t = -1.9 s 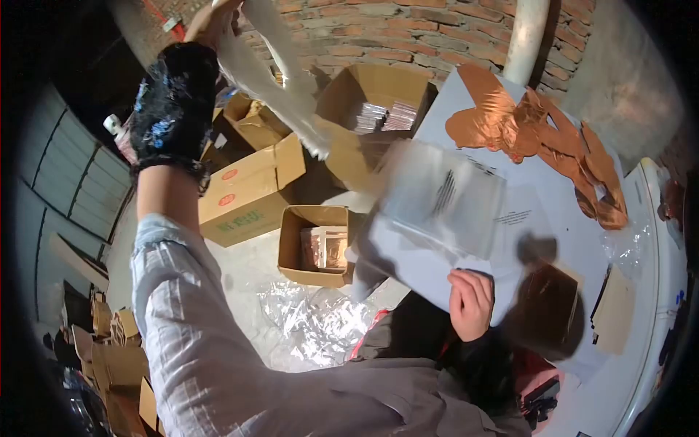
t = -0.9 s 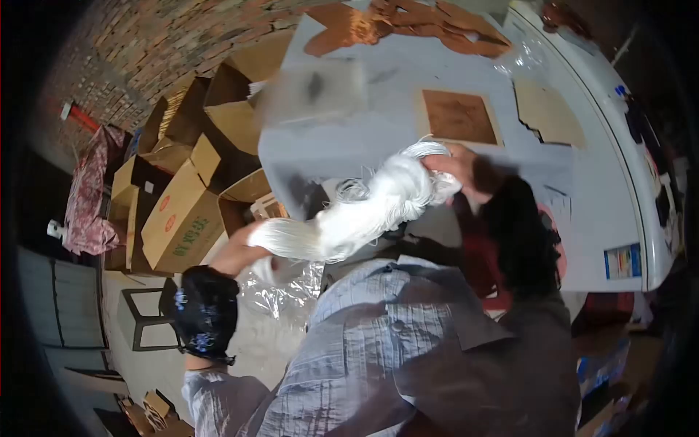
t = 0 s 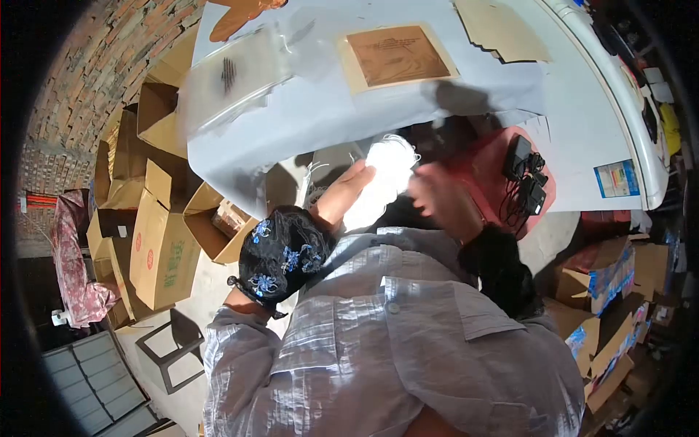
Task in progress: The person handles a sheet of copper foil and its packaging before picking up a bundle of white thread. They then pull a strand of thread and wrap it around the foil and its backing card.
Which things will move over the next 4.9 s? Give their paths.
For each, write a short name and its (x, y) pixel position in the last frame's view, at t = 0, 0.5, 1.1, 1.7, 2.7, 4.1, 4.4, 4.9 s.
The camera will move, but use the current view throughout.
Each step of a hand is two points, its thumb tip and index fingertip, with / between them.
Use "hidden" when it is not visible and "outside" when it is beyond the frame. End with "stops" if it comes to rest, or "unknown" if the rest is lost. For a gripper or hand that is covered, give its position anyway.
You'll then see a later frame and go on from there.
white thread bundle: (382, 177) (379, 172) (369, 178) (378, 174) (411, 196) (380, 137) (360, 122) (321, 65)
left hand: (374, 167)/(387, 164) (381, 173)/(382, 133) (360, 144)/(369, 146) (371, 150)/(368, 145) (383, 166)/(389, 146) (366, 65)/(360, 66) (335, 77)/(347, 62) (244, 37)/(255, 4)
right hand: (410, 190)/(422, 171) (389, 182)/(396, 165) (393, 187)/(397, 166) (404, 172)/(408, 149) (445, 191)/(456, 168) (418, 113)/(420, 91) (482, 96)/(476, 74) (485, 82)/(447, 46)

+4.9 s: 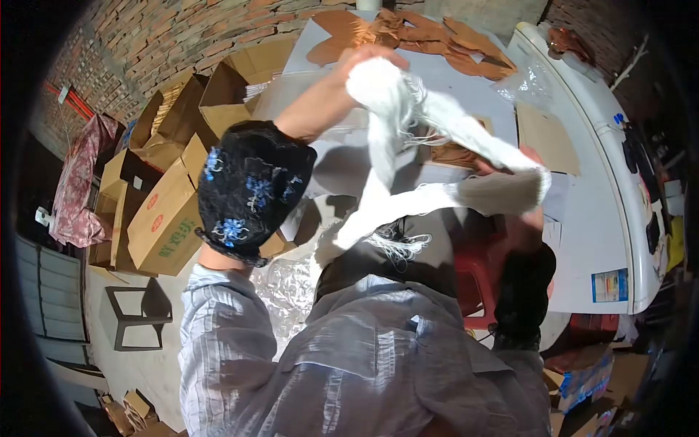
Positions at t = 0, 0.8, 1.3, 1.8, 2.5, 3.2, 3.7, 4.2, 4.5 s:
white thread bundle: (421, 137) (364, 216) (173, 215) (217, 242) (447, 161) (470, 185) (403, 245) (375, 223) (400, 240)
left hand: (381, 89)/(394, 64) (106, 40)/(135, 27) (42, 127)/(53, 105) (58, 165)/(65, 142) (264, 155)/(270, 129) (224, 138)/(229, 117) (311, 250)/(321, 233) (306, 264)/(313, 244) (336, 230)/(333, 225)
right hand: (526, 188)/(506, 152) (589, 107)/(555, 106) (597, 160)/(568, 148) (614, 171)/(592, 151) (644, 177)/(629, 156) (599, 213)/(571, 201) (475, 280)/(473, 273) (413, 235)/(411, 230) (397, 236)/(396, 231)

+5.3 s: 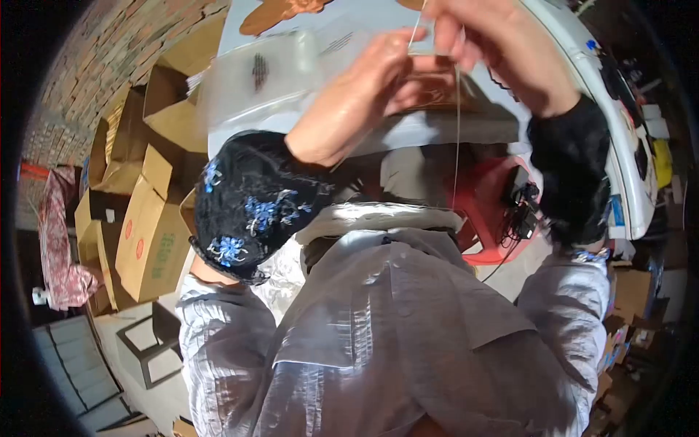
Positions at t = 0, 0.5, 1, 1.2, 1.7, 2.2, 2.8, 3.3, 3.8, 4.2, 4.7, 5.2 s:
single white thread strand: (457, 71) outside outside outside (467, 20) outside outside outside outside outside outside (394, 17)
left hand: (398, 32)/(433, 41) outside outside outside outside/(426, 1) (392, 13)/(401, 24) (370, 4)/(392, 5) outside outside outside outside outside/(400, 8)

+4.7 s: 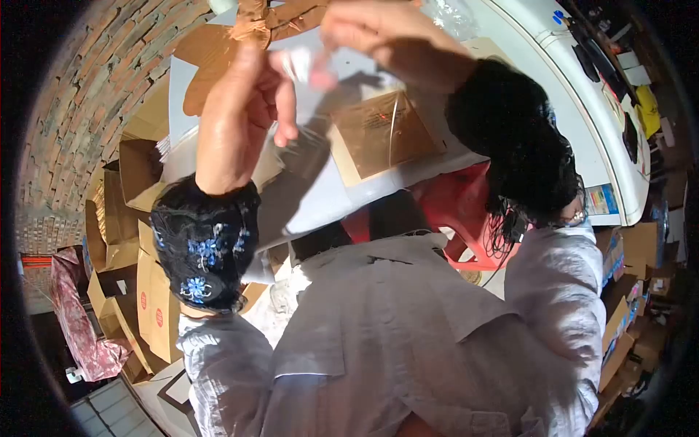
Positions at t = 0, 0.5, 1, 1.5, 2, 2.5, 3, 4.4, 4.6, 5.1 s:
single white thread strand: (297, 64) (315, 114) (308, 109) (318, 113) (337, 158) (342, 184) (360, 232) (368, 269) (362, 254) (371, 232)
left hand: (238, 35)/(300, 55) (266, 78)/(322, 90) (269, 103)/(321, 115) (296, 126)/(325, 117) (332, 168)/(345, 168) (344, 199)/(351, 193) (355, 242)/(367, 235) (366, 280)/(371, 270) (360, 255)/(366, 250) (374, 231)/(372, 225)
right hand: (322, 41)/(322, 60) (339, 70)/(339, 74) (326, 136)/(324, 126) (332, 130)/(340, 131) (347, 166)/(339, 145) (355, 196)/(349, 176) (369, 243)/(378, 222) (378, 267)/(384, 263) (372, 260)/(379, 252) (383, 239)/(382, 227)

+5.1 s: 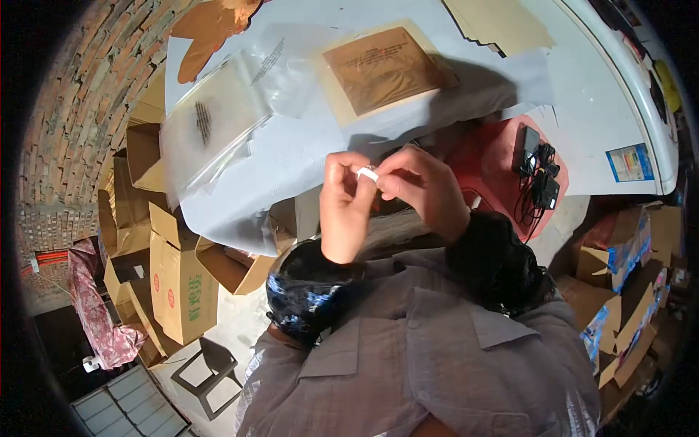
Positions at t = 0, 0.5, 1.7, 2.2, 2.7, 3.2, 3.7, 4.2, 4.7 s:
single white thread strand: (368, 174) (371, 166) (417, 117) (407, 101) (398, 85) (392, 82) (407, 85) (422, 88) (413, 79)
left hand: (372, 173)/(369, 165) (376, 165)/(371, 159) (392, 107)/(383, 87) (384, 103)/(380, 84) (373, 90)/(367, 84) (371, 90)/(362, 81) (383, 91)/(372, 83) (378, 88)/(377, 79) (373, 81)/(369, 70)
right hand: (383, 181)/(382, 167) (387, 174)/(386, 163) (427, 118)/(434, 114) (429, 101)/(438, 97) (410, 106)/(405, 95) (404, 102)/(398, 90) (421, 95)/(423, 93) (430, 100)/(428, 85) (424, 95)/(418, 85)

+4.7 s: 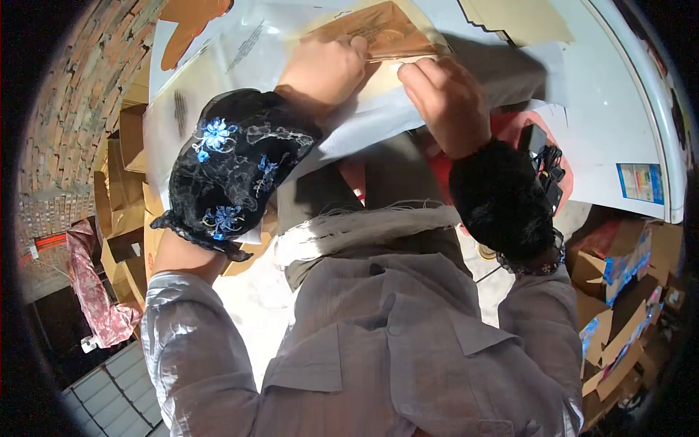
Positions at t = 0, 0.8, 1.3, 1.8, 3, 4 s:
left hand: (353, 68)/(348, 56) (359, 65)/(345, 56) (375, 92)/(367, 65) (386, 109)/(384, 61) (382, 109)/(383, 61) (383, 115)/(409, 80)
right hand: (409, 86)/(403, 74) (372, 105)/(384, 66) (434, 111)/(435, 94) outside outside (458, 116)/(463, 107)

